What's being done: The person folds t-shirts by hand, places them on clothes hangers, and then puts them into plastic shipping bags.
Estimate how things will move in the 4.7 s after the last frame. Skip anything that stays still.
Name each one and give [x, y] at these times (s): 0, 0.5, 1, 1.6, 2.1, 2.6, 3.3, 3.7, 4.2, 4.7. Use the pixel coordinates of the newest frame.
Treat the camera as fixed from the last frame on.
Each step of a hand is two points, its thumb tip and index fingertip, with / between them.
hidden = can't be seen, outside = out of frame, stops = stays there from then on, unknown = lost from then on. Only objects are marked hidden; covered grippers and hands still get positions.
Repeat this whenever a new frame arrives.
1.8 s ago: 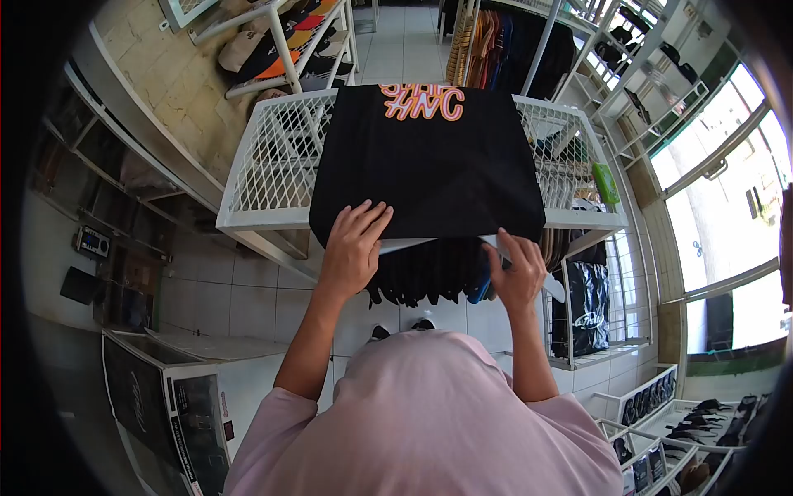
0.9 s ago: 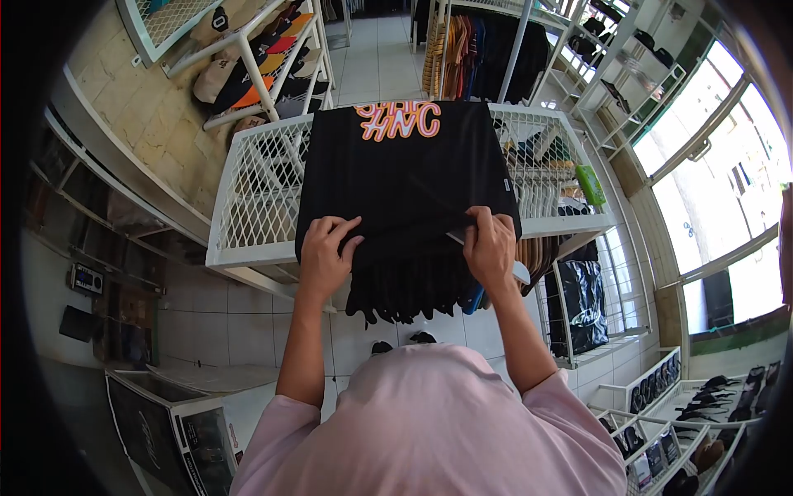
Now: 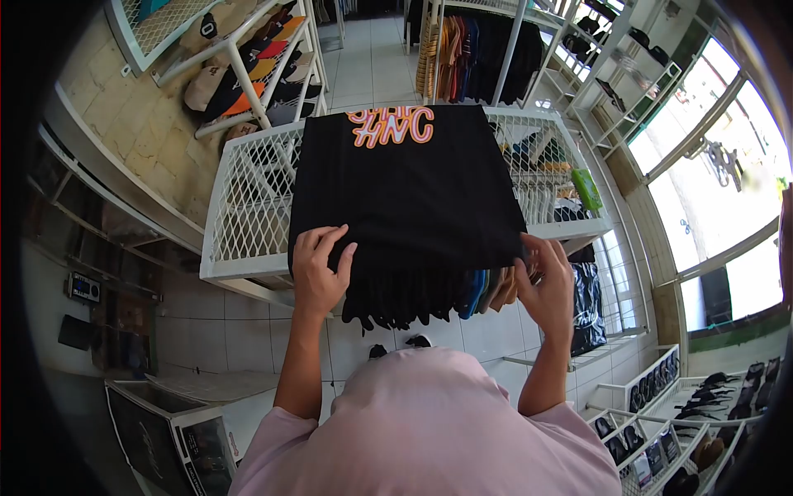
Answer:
black printed t-shirt: [403, 174] [399, 175] [401, 171] [400, 172] [401, 195] [401, 193] [401, 189] [402, 188] [403, 198] [405, 211]
left hand: [352, 244]/[344, 227] [369, 248]/[352, 239] [369, 250]/[333, 218] [327, 267]/[328, 252] [326, 295]/[321, 300] [360, 253]/[350, 250] [362, 258]/[327, 212] [359, 266]/[341, 231] [330, 281]/[328, 277] [366, 255]/[347, 242]
right hand: [520, 261]/[524, 244] [447, 237]/[457, 236] [446, 240]/[481, 208] [491, 251]/[489, 232] [491, 274]/[503, 286] [465, 237]/[475, 238] [460, 242]/[485, 205] [461, 249]/[480, 211] [489, 256]/[491, 256] [457, 235]/[468, 230]

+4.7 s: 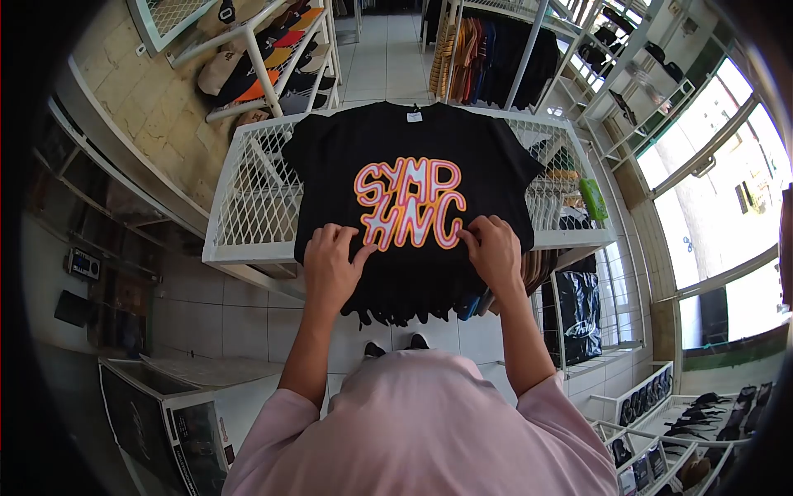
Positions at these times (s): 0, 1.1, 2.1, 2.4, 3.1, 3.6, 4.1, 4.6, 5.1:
black printed t-shirt: [413, 208] [408, 196] [401, 186] [395, 174] [361, 269] [281, 418] [231, 466] [224, 465] [241, 465]
white clothes hanger: hidden hidden [414, 91] [403, 54] [257, 155] [153, 379] [149, 422] [141, 428] [156, 423]
left hand: [371, 249]/[353, 234] [382, 233]/[347, 201] [365, 208]/[347, 192] [366, 208]/[348, 193] [250, 188]/[209, 156] [174, 411]/[131, 403] [172, 445]/[136, 439] [163, 447]/[129, 445] [172, 439]/[132, 436]
right hand: [462, 235]/[474, 232] [452, 192]/[468, 168] [408, 71]/[414, 72] [401, 2]/[406, 1] [186, 83]/[198, 61] [189, 384]/[198, 365] [192, 445]/[189, 432] [190, 404]/[179, 396] [195, 399]/[179, 404]

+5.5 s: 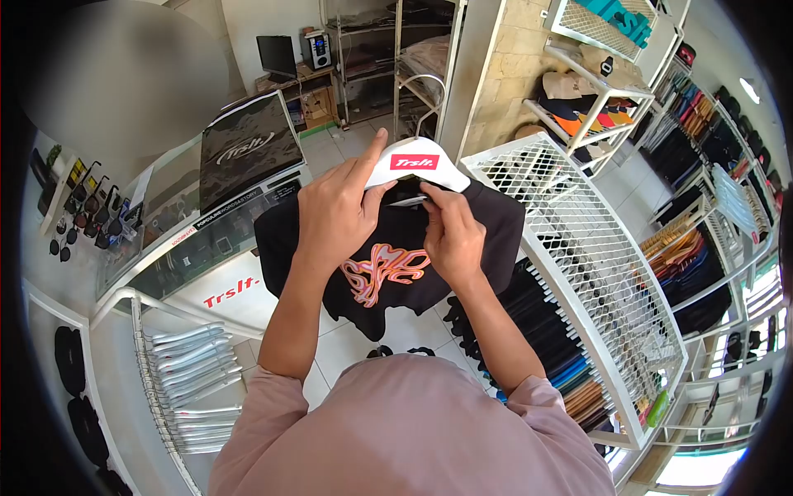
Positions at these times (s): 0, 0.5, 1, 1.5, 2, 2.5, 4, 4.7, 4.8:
black printed t-shirt: [389, 265] [407, 262] [525, 317] [586, 384] [576, 334] [429, 256] [366, 242] [351, 242] [350, 240]
white clothes hanger: [414, 162] [433, 173] [559, 275] [630, 354] [586, 267] [377, 194] [328, 192] [331, 214] [332, 221]
green lint brush: [657, 408] [657, 408] [657, 408] [660, 401] [636, 347] [544, 243] [455, 226] [451, 210] [468, 212]
left hand: [389, 182]/[385, 130] [409, 187]/[411, 138] [551, 280]/[563, 260] [624, 357]/[633, 347] [604, 283]/[584, 265] [403, 188]/[382, 190] [343, 188]/[332, 194] [337, 221]/[341, 203] [331, 227]/[337, 206]
right hand: [429, 204]/[427, 186] [485, 223]/[507, 196] [573, 333]/[591, 322] [661, 400]/[676, 400] [633, 346]/[663, 347] [531, 238]/[568, 233] [433, 227]/[470, 207] [437, 214]/[462, 193] [455, 215]/[480, 196]

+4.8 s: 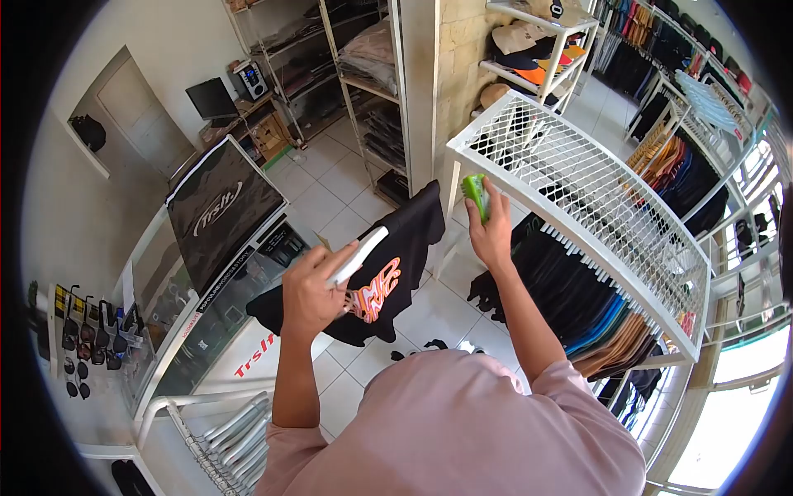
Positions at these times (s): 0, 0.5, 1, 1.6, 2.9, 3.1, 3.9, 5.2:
black printed t-shirt: [378, 275] [378, 259] [363, 253] [375, 255] [381, 279] [382, 261] [379, 270] [361, 254]
white clothes hanger: [351, 262] [370, 259] [374, 265] [387, 266] [352, 222] [332, 226] [332, 222] [373, 266]
green lint brush: [476, 197] [484, 180] [468, 189] [455, 212] [405, 217] [474, 182] [449, 199] [485, 182]
left hand: [351, 268]/[351, 244] [359, 277]/[374, 246] [362, 276]/[381, 251] [371, 292]/[393, 255] [347, 220]/[352, 224] [326, 225]/[333, 229] [332, 217]/[335, 229] [355, 274]/[373, 249]
right hand: [467, 205]/[486, 178] [476, 190]/[488, 163] [460, 202]/[471, 174] [451, 228]/[460, 193] [394, 231]/[413, 194] [454, 187]/[483, 172] [430, 209]/[466, 175] [474, 191]/[492, 162]

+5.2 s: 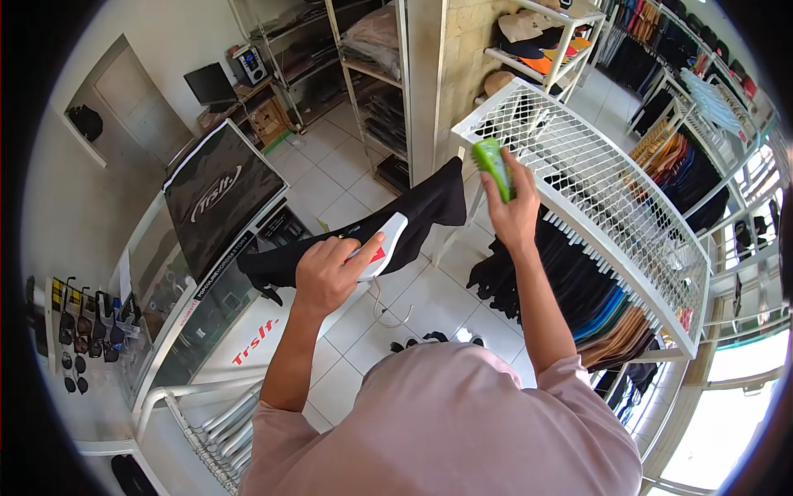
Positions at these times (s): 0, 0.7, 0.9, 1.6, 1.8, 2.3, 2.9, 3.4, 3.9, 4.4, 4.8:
black printed t-shirt: [365, 238] [398, 250] [432, 248] [506, 269] [495, 270] [484, 265] [494, 229] [496, 234] [517, 251] [537, 230] hidden
white clothes hanger: [378, 250] [420, 264] [442, 267] [481, 242] [478, 236] [505, 219] hidden hidden hidden hidden hidden
green lint brush: [493, 167] [476, 211] [542, 193] [595, 178] stops
left hand: [359, 259]/[379, 234] [393, 270]/[422, 248] [422, 272]/[449, 253] [487, 249]/[480, 233] [485, 248]/[481, 230] [508, 228]/[507, 211] [500, 222]/[502, 214] [508, 221]/[510, 210] [526, 242]/[531, 225] [532, 236]/[534, 228] [578, 207]/[579, 200]
right hand: [482, 177]/[501, 148] [482, 221]/[492, 186] [537, 201]/[552, 179] [590, 185]/[603, 173] [598, 198]/[616, 185] [466, 283]/[474, 278] [491, 232]/[497, 229] [499, 227]/[506, 225] [532, 258]/[545, 247] [559, 257]/[569, 244] [595, 193]/[610, 175]

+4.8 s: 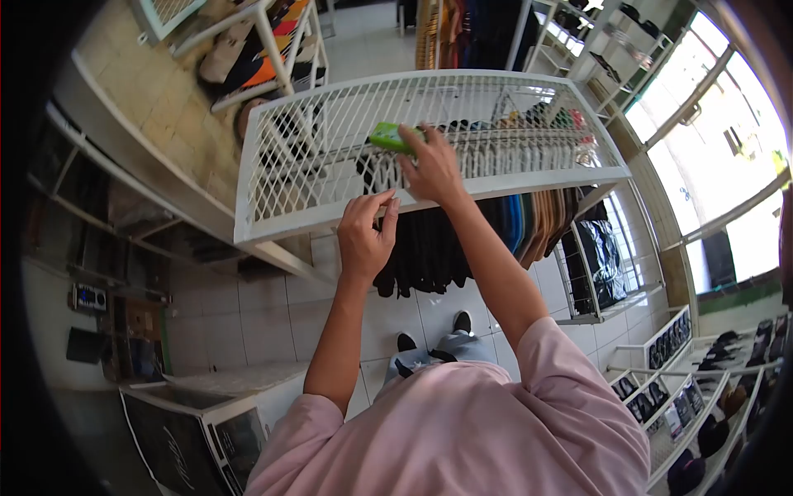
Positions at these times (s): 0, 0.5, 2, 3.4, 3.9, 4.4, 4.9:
green lint brush: [394, 138] [588, 147] [605, 144] stops
black plastic bag with logo: [595, 263] [595, 263] [601, 259] [546, 160] [440, 145] [405, 155] [371, 144]
left hand: [396, 203]/[392, 194] [542, 193]/[540, 184] [603, 276]/[598, 269] [548, 129]/[530, 114] [405, 138]/[379, 121] [388, 215]/[376, 214] [292, 191]/[275, 188]
right hand: [404, 156]/[403, 125] [587, 158]/[599, 145] [623, 260]/[625, 264] [616, 174]/[610, 169] [506, 149]/[517, 134] [469, 202]/[464, 184] [476, 124]/[483, 122]

